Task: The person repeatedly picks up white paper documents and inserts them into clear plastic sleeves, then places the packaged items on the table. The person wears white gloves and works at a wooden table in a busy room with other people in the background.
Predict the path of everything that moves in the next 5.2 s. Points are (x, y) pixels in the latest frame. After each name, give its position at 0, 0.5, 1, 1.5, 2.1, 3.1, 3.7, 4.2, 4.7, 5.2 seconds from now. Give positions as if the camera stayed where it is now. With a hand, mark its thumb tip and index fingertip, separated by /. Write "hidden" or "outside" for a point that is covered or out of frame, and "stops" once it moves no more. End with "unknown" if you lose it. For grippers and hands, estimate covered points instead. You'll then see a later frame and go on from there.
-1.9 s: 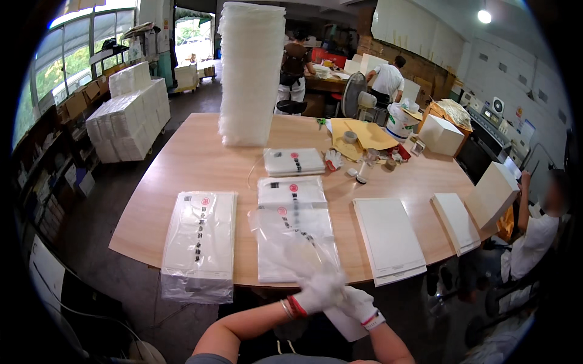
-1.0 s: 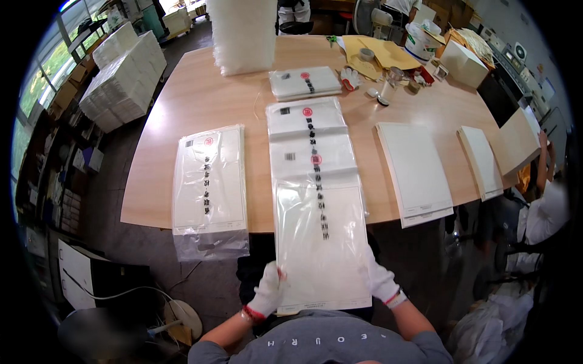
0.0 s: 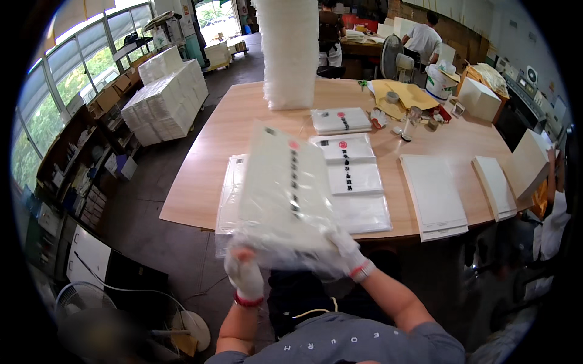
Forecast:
clear printed plastic sleeve: (284, 196) (253, 201) stops
white paper document: (285, 187) (254, 192) stops
clear printed plastic sleeve: (350, 180) (350, 180) (350, 180) (348, 175) (353, 171) (356, 183) (353, 186) (342, 183) (345, 193) (349, 211)
white paper document: (433, 192) (433, 192) (433, 192) (433, 192) (433, 192) (417, 224) (414, 227) (401, 224) (348, 250) (349, 254)
left hand: (243, 258)/(250, 256) (211, 255)/(213, 255) (348, 217)/(346, 210) (347, 201)/(347, 201) (365, 172)/(362, 161) (393, 234)/(398, 238) (391, 252)/(394, 230) (363, 171)/(367, 171) (363, 250)/(370, 236) (314, 253)/(315, 247)
right hand: (327, 237)/(318, 233) (288, 251)/(285, 255) (357, 265)/(353, 266) (356, 204)/(351, 205) (345, 202)/(344, 199) (407, 253)/(411, 251) (409, 245)/(409, 238) (407, 260)/(409, 249) (381, 230)/(395, 216) (384, 254)/(393, 232)

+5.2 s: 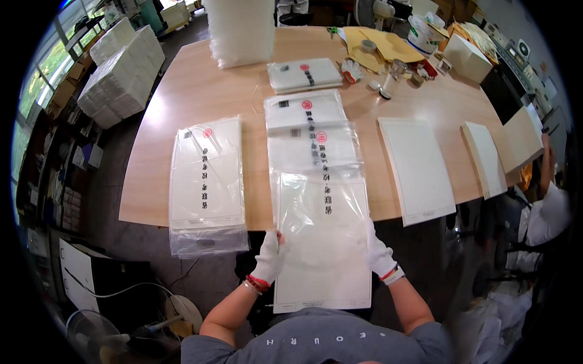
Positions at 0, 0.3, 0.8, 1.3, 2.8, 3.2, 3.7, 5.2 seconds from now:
clear printed plastic sleeve: (320, 196) (324, 250) (318, 250) (202, 184) (208, 181) stops
white paper document: (322, 244) (325, 248) (317, 250) (200, 175) (209, 172) stops
clear printed plastic sleeve: (309, 127) (309, 127) (309, 127) (309, 127) (318, 150) (320, 155) (335, 162) (312, 168)
white paper document: (417, 168) (417, 168) (417, 168) (417, 168) (417, 168) (417, 168) (423, 170) (353, 234)
left hand: (281, 245)/(282, 239) (276, 320)/(281, 308) (293, 308)/(296, 308) (168, 229)/(172, 228) (301, 144)/(305, 146) (335, 159)/(335, 146) (312, 203)/(310, 180) (319, 178)/(313, 168)
right hand: (362, 244)/(373, 218) (352, 317)/(353, 299) (376, 288)/(369, 284) (246, 230)/(242, 231) (347, 199)/(351, 194) (317, 191)/(318, 183) (399, 227)/(409, 207) (372, 259)/(373, 244)

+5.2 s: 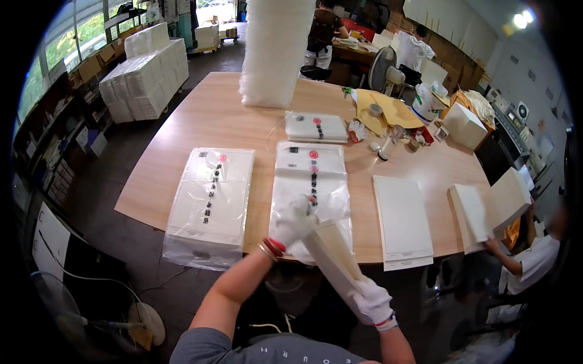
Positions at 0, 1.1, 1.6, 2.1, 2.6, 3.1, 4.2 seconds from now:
clear printed plastic sleeve: (311, 205) (311, 215) (304, 266) (299, 287) (238, 210) (212, 203) (218, 196)
white paper document: (339, 266) (304, 275) (303, 280) (300, 277) (240, 197) (215, 192) (221, 188)
clear printed plastic sleeve: hidden hidden (315, 198) (315, 198) (315, 198) (315, 198) (321, 185)
left hand: (315, 214)/(311, 206) (268, 262)/(266, 248) (259, 313)/(256, 309) (247, 323)/(251, 323) (180, 272)/(185, 274) (168, 264)/(171, 264) (305, 184)/(308, 185)
right hand: (353, 292)/(355, 278) (343, 269)/(353, 257) (336, 322)/(340, 313) (341, 348)/(337, 347) (276, 260)/(274, 251) (245, 270)/(243, 272) (338, 234)/(345, 228)

